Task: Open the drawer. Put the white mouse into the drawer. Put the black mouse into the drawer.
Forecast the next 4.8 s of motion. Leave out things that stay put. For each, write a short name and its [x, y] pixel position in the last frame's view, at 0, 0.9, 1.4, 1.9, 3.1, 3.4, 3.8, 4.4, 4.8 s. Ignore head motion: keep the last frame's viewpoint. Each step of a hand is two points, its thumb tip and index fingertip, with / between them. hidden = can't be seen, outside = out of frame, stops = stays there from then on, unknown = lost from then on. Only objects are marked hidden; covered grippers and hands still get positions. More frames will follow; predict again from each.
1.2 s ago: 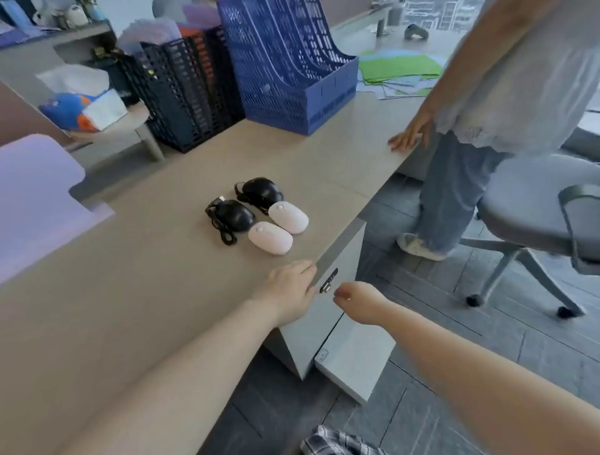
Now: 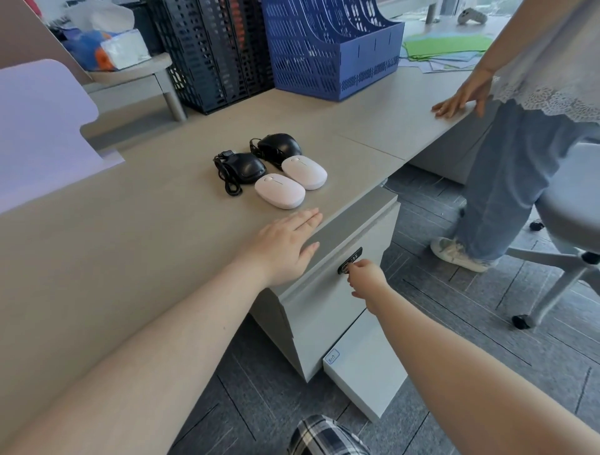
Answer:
grey cabinet drawer: [339, 267] [386, 308] [407, 321] [406, 338] stops
white mouse: [279, 190] [279, 190] [279, 190] [279, 190] [389, 262] [376, 295] [359, 300] stops
white mouse: [304, 172] [304, 172] [304, 172] [304, 172] [415, 246] [389, 272] [375, 280] stops
left hand: [315, 240]/[320, 208] [329, 269]/[312, 222] [326, 268]/[311, 225] [304, 216]/[277, 191] [417, 278]/[369, 223] [396, 312]/[359, 262] [379, 316]/[350, 269] [369, 209]/[361, 188] [273, 178]/[234, 151]
right hand: [353, 268]/[346, 271] [429, 309]/[440, 324] [481, 351]/[482, 367] [383, 224]/[383, 222] [408, 257]/[420, 248] [387, 284]/[397, 270] [370, 291]/[383, 278] [377, 193]/[376, 198] [298, 164]/[307, 145]

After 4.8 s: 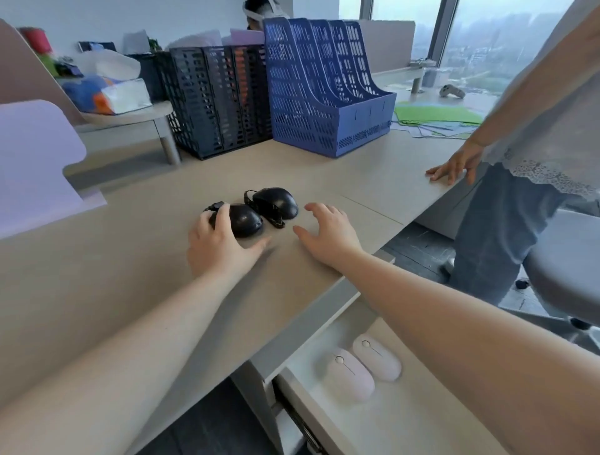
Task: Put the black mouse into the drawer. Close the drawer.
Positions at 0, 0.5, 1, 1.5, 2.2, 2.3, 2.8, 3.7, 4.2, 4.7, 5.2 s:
grey cabinet drawer: [403, 403] [403, 403] [403, 403] [403, 403] [403, 403] [403, 403] [403, 403] [417, 430] [400, 395] [346, 356] [329, 340]
black wired mouse: [240, 220] [239, 218] [250, 225] [332, 281] [411, 419] [409, 420] [407, 423] [399, 430] [399, 430] [399, 430] hidden
black wired mouse: [275, 204] [270, 203] [285, 207] [403, 263] [451, 397] [447, 398] [425, 392] [428, 402] [428, 402] [428, 402] hidden
left hand: [269, 238]/[228, 206] [259, 229]/[243, 203] [260, 240]/[256, 208] [344, 303]/[339, 261] [405, 428]/[410, 401] [404, 427]/[410, 401] outside/[407, 396] [427, 377]/[396, 325] [333, 278]/[303, 243] [301, 251]/[275, 231] [301, 245]/[278, 225]
right hand: [296, 224]/[306, 204] [266, 216]/[272, 184] [283, 217]/[288, 195] [394, 277]/[402, 252] [443, 405]/[449, 369] [440, 408]/[444, 370] [421, 416]/[418, 369] [530, 412]/[586, 374] [501, 386]/[522, 378] [407, 312]/[400, 309] [376, 314]/[373, 290]

